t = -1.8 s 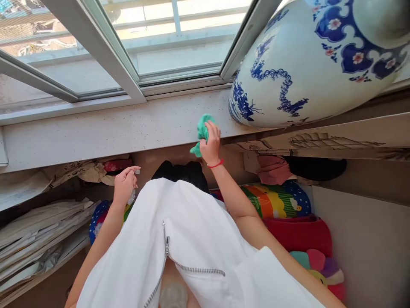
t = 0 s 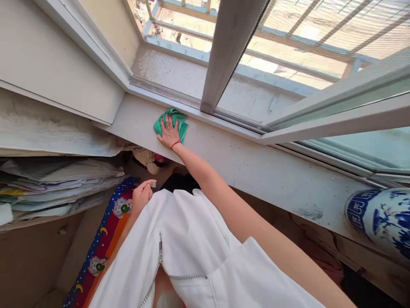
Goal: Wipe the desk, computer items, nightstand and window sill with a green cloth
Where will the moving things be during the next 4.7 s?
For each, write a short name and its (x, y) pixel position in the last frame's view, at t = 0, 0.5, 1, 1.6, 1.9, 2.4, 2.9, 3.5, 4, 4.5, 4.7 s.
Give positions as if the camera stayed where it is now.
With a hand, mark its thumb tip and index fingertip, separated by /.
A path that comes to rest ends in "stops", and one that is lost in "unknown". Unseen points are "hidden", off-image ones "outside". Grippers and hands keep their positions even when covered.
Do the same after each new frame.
green cleaning cloth: (172, 126) (249, 158) (133, 110) (237, 169) (279, 211) (242, 175) (269, 164) (135, 109) (125, 130) (106, 125) (135, 136)
left hand: (152, 184)/(156, 182) (139, 171)/(145, 172) (118, 177)/(125, 180) (157, 173)/(162, 176) (173, 180)/(177, 182) (188, 187)/(192, 188) (160, 185)/(165, 185) (114, 174)/(121, 176) (116, 175)/(123, 176) (103, 177)/(111, 180) (113, 174)/(122, 176)
right hand: (160, 133)/(162, 118) (233, 151)/(249, 148) (113, 123)/(121, 107) (220, 177)/(230, 165) (271, 197)/(275, 193) (239, 194)/(234, 194) (256, 155)/(273, 154) (123, 104)/(135, 96) (122, 142)/(113, 138) (97, 130)/(88, 125) (139, 147)/(127, 137)

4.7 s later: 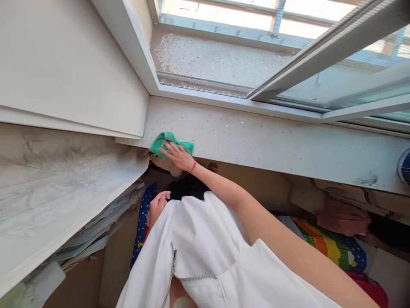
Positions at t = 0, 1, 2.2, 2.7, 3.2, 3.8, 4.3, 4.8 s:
green cleaning cloth: (170, 145) (218, 121) (365, 222) (345, 155) outside (286, 155) (295, 136) (169, 113)
left hand: (166, 195)/(170, 194) (197, 180)/(196, 180) (299, 187)/(287, 188) (307, 192)/(294, 191) (316, 193)/(303, 194) (296, 192)/(285, 191) (260, 191)/(251, 190) unknown
right hand: (176, 156)/(161, 149) (207, 127)/(204, 114) (373, 212)/(377, 208) (335, 165)/(333, 153) outside (287, 165)/(277, 153) (284, 132)/(296, 122) (158, 121)/(156, 105)

